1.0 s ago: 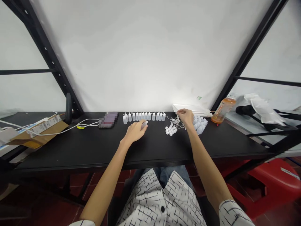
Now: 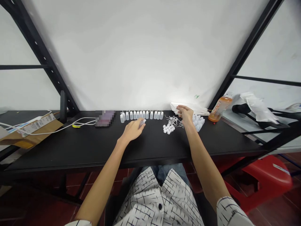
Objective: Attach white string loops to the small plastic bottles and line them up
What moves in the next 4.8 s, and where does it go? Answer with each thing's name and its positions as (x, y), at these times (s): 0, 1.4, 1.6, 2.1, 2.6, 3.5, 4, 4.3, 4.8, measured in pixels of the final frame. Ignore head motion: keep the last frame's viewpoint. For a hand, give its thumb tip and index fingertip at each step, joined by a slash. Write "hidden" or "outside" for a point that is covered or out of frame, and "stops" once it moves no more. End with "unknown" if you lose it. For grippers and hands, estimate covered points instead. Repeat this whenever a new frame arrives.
white string loop: (177, 110) (149, 121) (148, 120) (148, 121) (148, 121) (148, 123) (149, 124) (148, 124) (149, 121)
left hand: (144, 124)/(144, 121) (146, 125)/(147, 120) (147, 124)/(147, 120) (145, 125)/(147, 120) (145, 125)/(147, 120) (148, 126)/(149, 124) (146, 127)/(148, 127) (145, 126)/(149, 124) (146, 123)/(150, 120)
right hand: (176, 108)/(178, 107) (149, 122)/(148, 120) (149, 121)/(148, 119) (148, 122)/(148, 120) (148, 121)/(147, 120) (148, 125)/(147, 123) (147, 126)/(148, 124) (148, 125)/(148, 124) (150, 122)/(150, 121)

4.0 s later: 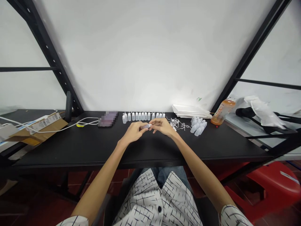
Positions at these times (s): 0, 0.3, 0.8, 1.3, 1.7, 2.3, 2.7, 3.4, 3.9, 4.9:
left hand: (148, 128)/(149, 128) (146, 127)/(151, 125) (147, 124)/(151, 121) (149, 124)/(151, 123) (149, 125)/(151, 124) (148, 126)/(152, 124) (147, 126)/(150, 122) (146, 126)/(150, 123) (146, 127)/(149, 124) (145, 124)/(146, 122)

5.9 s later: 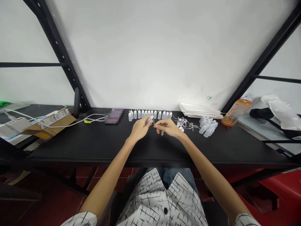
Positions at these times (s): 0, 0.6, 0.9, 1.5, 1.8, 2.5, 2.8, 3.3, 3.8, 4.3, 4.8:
small translucent plastic bottle: (149, 120) (151, 118) (151, 120) (151, 122) (152, 123) (150, 120) (152, 122) (156, 124) stops
white needle-tip bottle cap: hidden hidden hidden (166, 121) (160, 120) (154, 118) (156, 120) (159, 123) (155, 121) (158, 122) (158, 122)
left hand: (152, 121)/(152, 119) (157, 118)/(156, 119) unknown
right hand: (154, 127)/(155, 128) (154, 126)/(154, 130) (170, 119)/(170, 120) (167, 117)/(170, 121) (162, 114)/(164, 120) (155, 118)/(154, 118) (156, 119)/(157, 122) (156, 117)/(162, 128) (156, 122)/(156, 121) (157, 117)/(161, 126) (157, 118)/(161, 126)

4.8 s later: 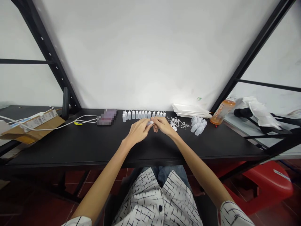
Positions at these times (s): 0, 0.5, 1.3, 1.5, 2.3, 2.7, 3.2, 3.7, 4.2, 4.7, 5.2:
small translucent plastic bottle: (149, 124) (149, 124) (150, 124) (149, 123) (151, 123) (154, 122) (153, 122) (147, 117) (145, 116) (149, 120) (149, 121)
white string loop: hidden hidden hidden hidden hidden hidden hidden (150, 113) (147, 111) (155, 117) (153, 118)
white needle-tip bottle cap: (152, 122) (151, 124) (152, 122) (151, 121) (153, 122) (156, 120) (155, 120) (148, 110) (145, 110) (152, 118) (151, 120)
left hand: (150, 124)/(151, 122) (151, 125)/(153, 123) (151, 125)/(153, 124) (152, 124)/(152, 127) (150, 124)/(152, 125) (155, 123)/(157, 125) (154, 122)/(155, 125) (149, 114)/(150, 115) (148, 114)/(147, 115) (152, 120)/(154, 121) (153, 119)/(154, 124)
right hand: (151, 118)/(155, 126) (151, 120)/(156, 126) (151, 118)/(157, 126) (152, 117)/(156, 125) (151, 118)/(158, 126) (155, 115)/(161, 123) (155, 116)/(162, 124) (154, 119)/(153, 118) (152, 120)/(152, 119) (157, 114)/(156, 115) (155, 117)/(155, 117)

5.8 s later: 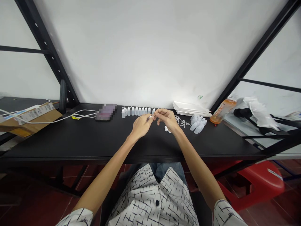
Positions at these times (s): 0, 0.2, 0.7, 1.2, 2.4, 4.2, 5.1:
small translucent plastic bottle: (149, 118) (149, 118) (147, 118) (149, 116) (124, 112) stops
white string loop: (153, 115) (153, 115) (151, 115) (154, 111) (125, 108) stops
white needle-tip bottle cap: (151, 117) (151, 117) (150, 117) (152, 114) (124, 109) stops
left hand: (154, 116)/(155, 121) (153, 116)/(155, 120) (152, 116)/(153, 119) (153, 116)/(156, 112) (124, 113)/(126, 115) (145, 116)/(143, 120) (146, 117)/(143, 122)
right hand: (156, 114)/(155, 115) (155, 114)/(155, 115) (151, 114)/(152, 116) (155, 112)/(154, 112) (129, 108)/(128, 108) unknown

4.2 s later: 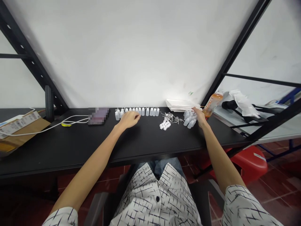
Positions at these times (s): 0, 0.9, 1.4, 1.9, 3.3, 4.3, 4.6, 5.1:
small translucent plastic bottle: hidden hidden hidden (190, 114) (160, 108) (144, 117) (145, 117) (145, 120)
left hand: (139, 116)/(138, 121) (140, 117)/(137, 122) (140, 117)/(137, 122) (140, 117)/(137, 122) (148, 118)/(149, 112) (144, 119)/(144, 118) (145, 120)/(145, 119) (148, 120)/(146, 121)

